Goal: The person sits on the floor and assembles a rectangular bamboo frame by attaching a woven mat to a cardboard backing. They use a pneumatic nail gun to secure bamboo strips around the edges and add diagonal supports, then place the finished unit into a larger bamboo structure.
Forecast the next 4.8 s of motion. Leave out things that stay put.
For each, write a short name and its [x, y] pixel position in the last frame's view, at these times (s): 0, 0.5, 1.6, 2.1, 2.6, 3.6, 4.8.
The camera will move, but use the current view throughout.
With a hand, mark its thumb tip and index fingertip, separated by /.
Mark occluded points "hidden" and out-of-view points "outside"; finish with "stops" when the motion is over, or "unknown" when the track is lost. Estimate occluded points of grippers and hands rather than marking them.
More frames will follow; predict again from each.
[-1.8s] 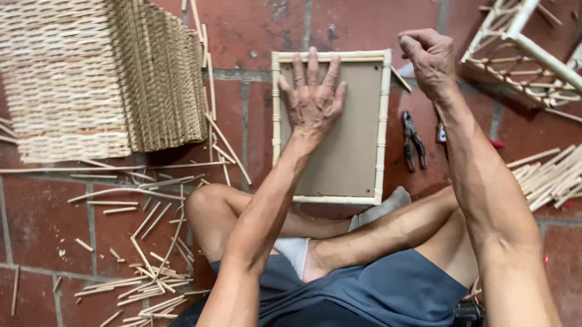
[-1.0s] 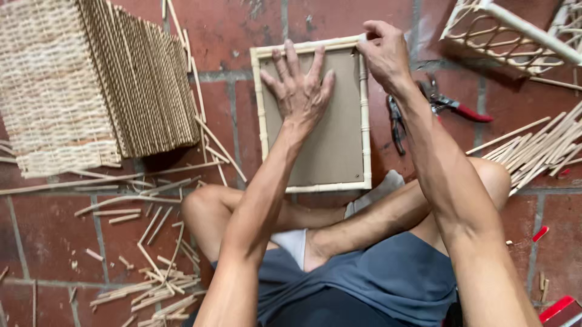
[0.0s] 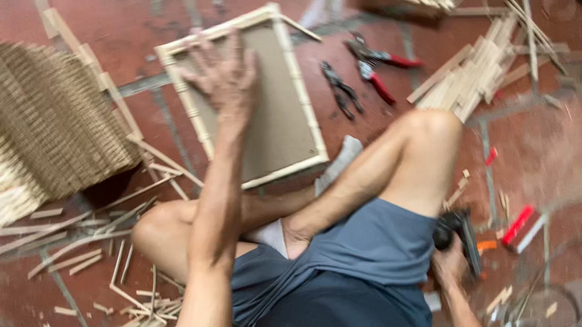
rectangular bamboo frame with cardboard backing: [244, 98] [257, 94] [256, 88] [259, 88] [254, 87] [257, 84] [253, 89]
black pneumatic nail gun: [455, 241] [379, 85] [258, 44] [254, 43] [239, 45] [209, 56] [375, 107]
short bamboo strip: [221, 35] [230, 25] [225, 19] [228, 18] [221, 15] [220, 15] [214, 19]
left hand: [251, 54]/[230, 26] [257, 42]/[240, 15] [249, 37]/[231, 6] [247, 34]/[223, 11] [211, 42]/[186, 18] [193, 42]/[170, 22] [183, 50]/[150, 21]
right hand: [431, 240]/[454, 231] [401, 103]/[406, 83] [296, 54]/[298, 43] [289, 47]/[303, 45] [286, 51]/[287, 44] [251, 62]/[248, 53] [384, 116]/[369, 87]

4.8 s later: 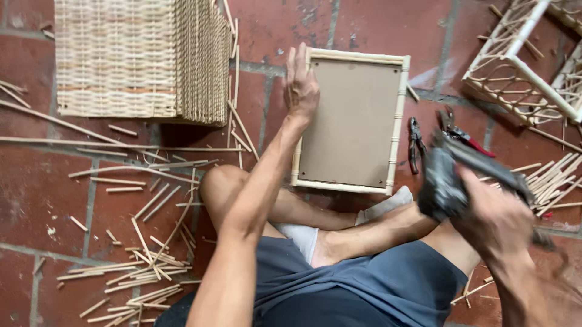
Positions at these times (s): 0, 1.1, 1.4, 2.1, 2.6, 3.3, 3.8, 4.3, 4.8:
rectangular bamboo frame with cardboard backing: [350, 122] [318, 130] [309, 141] [337, 142] [347, 133] [345, 136] stops
black pneumatic nail gun: [464, 182] [443, 262] [436, 257] [436, 257] [436, 257] [436, 257] [436, 257] [436, 257] [450, 266]
short bamboo strip: [357, 60] [317, 195] [314, 210] [339, 202] [345, 192] stops
short bamboo strip: hidden hidden hidden [535, 150] [386, 92] [348, 72] [344, 75] [349, 75] [350, 77]
left hand: [314, 69]/[305, 39] [304, 71]/[296, 77] [288, 86]/[285, 94] [334, 105]/[339, 87] [335, 93]/[333, 76] [355, 99]/[344, 68] [354, 94]/[353, 66] [366, 96]/[371, 71] [367, 97]/[372, 73]
right hand: [461, 193]/[461, 164] [410, 280]/[421, 259] [477, 279]/[476, 276] [519, 161]/[516, 163] [398, 118]/[401, 121] [384, 68]/[387, 67] [385, 76]/[386, 69] [435, 151]/[438, 145] [424, 283]/[450, 251]

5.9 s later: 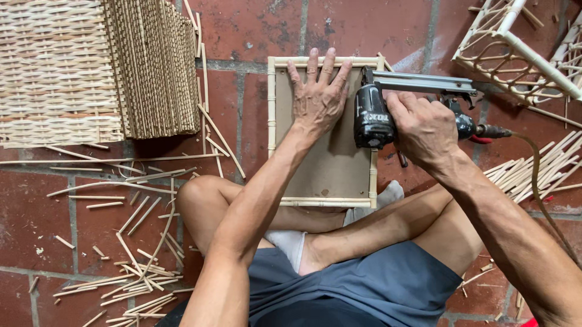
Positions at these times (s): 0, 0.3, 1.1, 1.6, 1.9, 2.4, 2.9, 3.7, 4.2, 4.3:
rectangular bamboo frame with cardboard backing: [325, 132] [325, 131] [329, 129] [330, 125] [331, 124] [332, 124] [329, 127] [340, 128] [331, 134] [331, 134]
black pneumatic nail gun: [402, 111] [393, 109] [371, 104] [344, 101] [330, 104] [322, 102] [442, 232] [423, 222] [416, 207] [415, 212]
pair of long thin bamboo strips: hidden hidden hidden hidden hidden hidden [69, 193] [69, 193] [66, 186] [70, 180]
left hand: [346, 85]/[349, 59] [343, 84]/[349, 57] [315, 65]/[306, 35] [286, 50]/[288, 52] [284, 51]/[290, 55] [282, 47]/[290, 53] [288, 114]/[262, 99] [293, 101]/[287, 86] [125, 155]/[116, 139] [126, 143]/[116, 131]
right hand: [399, 114]/[391, 95] [391, 112]/[383, 90] [371, 114]/[359, 92] [345, 108]/[334, 93] [333, 110]/[321, 88] [323, 110]/[311, 89] [435, 238]/[436, 209] [414, 249]/[423, 223] [409, 223]/[415, 205] [408, 224]/[411, 207]

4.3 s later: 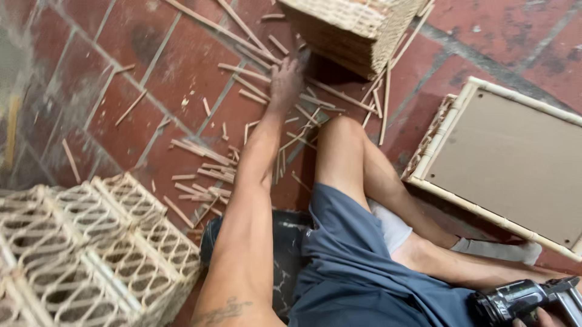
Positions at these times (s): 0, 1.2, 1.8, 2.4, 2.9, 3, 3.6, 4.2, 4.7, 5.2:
black pneumatic nail gun: [532, 306] outside stops
red-handled pruning shears: outside outside outside outside outside outside [561, 147] outside outside outside
pair of long thin bamboo strips: [286, 68] [530, 307] [472, 251] [480, 227] [478, 194] [474, 181] [367, 161] [386, 196] [445, 219] [415, 188]
left hand: [300, 69]/[302, 54] [427, 212]/[440, 207] [424, 202]/[437, 197] [422, 184]/[423, 177] [427, 154]/[425, 148] [422, 141]/[423, 135] [370, 126]/[369, 120] [402, 169]/[402, 164] [458, 211]/[446, 203] [411, 184]/[420, 176]
right hand: [513, 312]/[532, 299] [536, 226]/[528, 228] outside [553, 218]/outside outside outside [532, 164]/[557, 132] outside [580, 256]/outside [551, 247]/[562, 248]

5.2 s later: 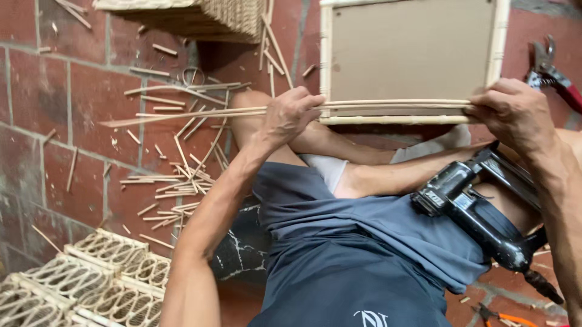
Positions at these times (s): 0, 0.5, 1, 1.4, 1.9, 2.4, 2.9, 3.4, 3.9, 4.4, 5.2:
rectangular bamboo frame with cardboard backing: [411, 53] [411, 53] [411, 53] [411, 53] [411, 53] [411, 53] [411, 53] [411, 53] [411, 53] [411, 53] [419, 67]
red-handled pruning shears: [544, 75] [544, 75] [542, 76] outside [362, 126] [352, 121] outside [559, 60] outside stops
pair of long thin bamboo strips: [286, 109] [278, 104] [276, 102] [245, 72] [245, 110] [221, 114] [160, 101] [178, 83] stops
cut bamboo strip: hidden hidden hidden hidden hidden [441, 49] [441, 49] [441, 49] [441, 49] outside hidden
left hand: [318, 111]/[321, 99] [331, 110]/[325, 106] [330, 108]/[324, 105] [301, 61]/[295, 60] [347, 83]/[337, 88] [329, 89]/[323, 87] [255, 76]/[252, 74] outside outside outside [416, 18]/[417, 5]
right hand: [468, 110]/[477, 106] [476, 110]/[485, 104] [503, 108]/[563, 65] [527, 92]/[548, 80] [349, 142]/[358, 125] [333, 133]/[342, 126] [573, 59]/outside [532, 80]/outside [487, 104]/[478, 70] [529, 19]/[530, 20] outside

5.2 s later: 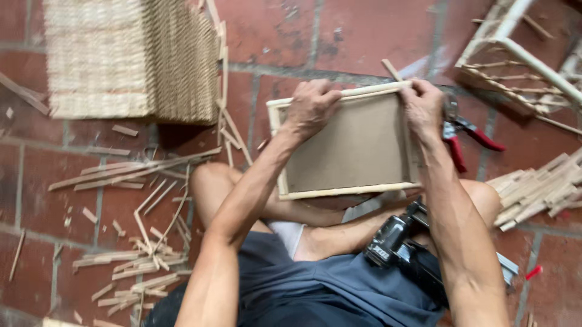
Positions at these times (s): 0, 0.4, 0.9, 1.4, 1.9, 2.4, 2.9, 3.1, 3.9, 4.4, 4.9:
black pneumatic nail gun: [418, 250] [418, 250] [418, 250] [427, 263] [457, 244] [431, 137] [420, 138] [410, 135] [370, 143] [359, 143] [332, 134]
left hand: [338, 105]/[337, 96] [346, 95]/[342, 93] [346, 103]/[363, 95] [347, 104]/[362, 101] [346, 102]/[367, 98] [344, 104]/[366, 96] [345, 104]/[364, 96] [345, 102]/[360, 97] [314, 71]/[308, 43] [288, 73]/[283, 61] [291, 91]/[290, 84]
right hand: [403, 86]/[403, 83] [410, 80]/[410, 74] [409, 81]/[414, 76] [408, 288]/[421, 254] [459, 266]/[460, 223] [424, 145]/[416, 124] [414, 147]/[406, 125] [406, 143]/[397, 123] [369, 151]/[356, 130] [359, 150]/[344, 129] [329, 142]/[315, 122]

